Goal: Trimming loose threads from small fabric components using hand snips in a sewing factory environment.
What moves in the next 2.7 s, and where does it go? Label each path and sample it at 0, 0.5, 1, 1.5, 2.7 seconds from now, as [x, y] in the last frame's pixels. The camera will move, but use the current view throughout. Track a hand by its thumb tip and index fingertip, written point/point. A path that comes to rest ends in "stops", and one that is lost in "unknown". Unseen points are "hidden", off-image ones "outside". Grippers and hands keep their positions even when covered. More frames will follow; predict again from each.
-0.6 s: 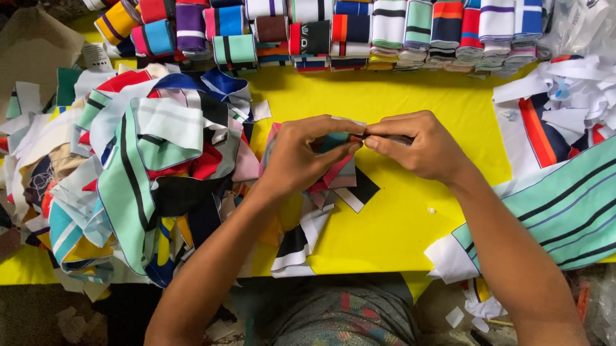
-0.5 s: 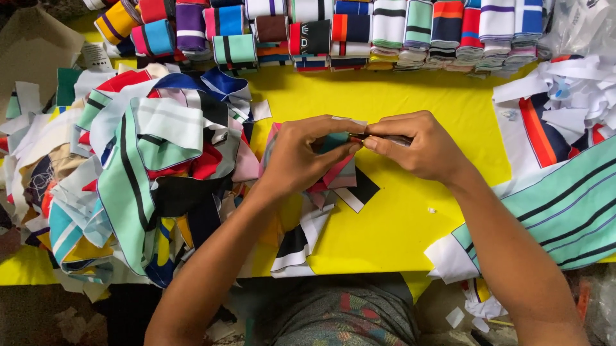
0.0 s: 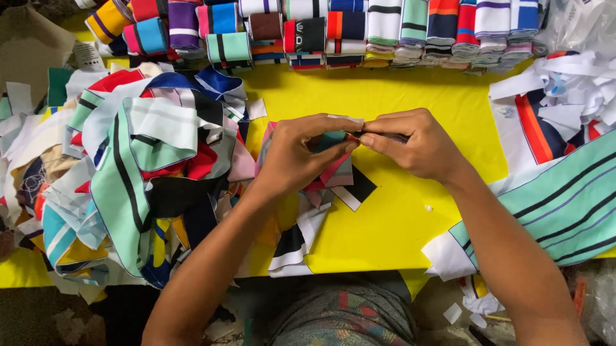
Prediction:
left hand: [353, 142]/[363, 123] [334, 131]/[358, 120] [342, 134]/[346, 108] [337, 136]/[347, 131] [351, 143]/[355, 120]
right hand: [365, 133]/[350, 133] [372, 132]/[359, 128] [375, 133]/[361, 128] [379, 130]/[367, 123] [373, 145]/[364, 134]

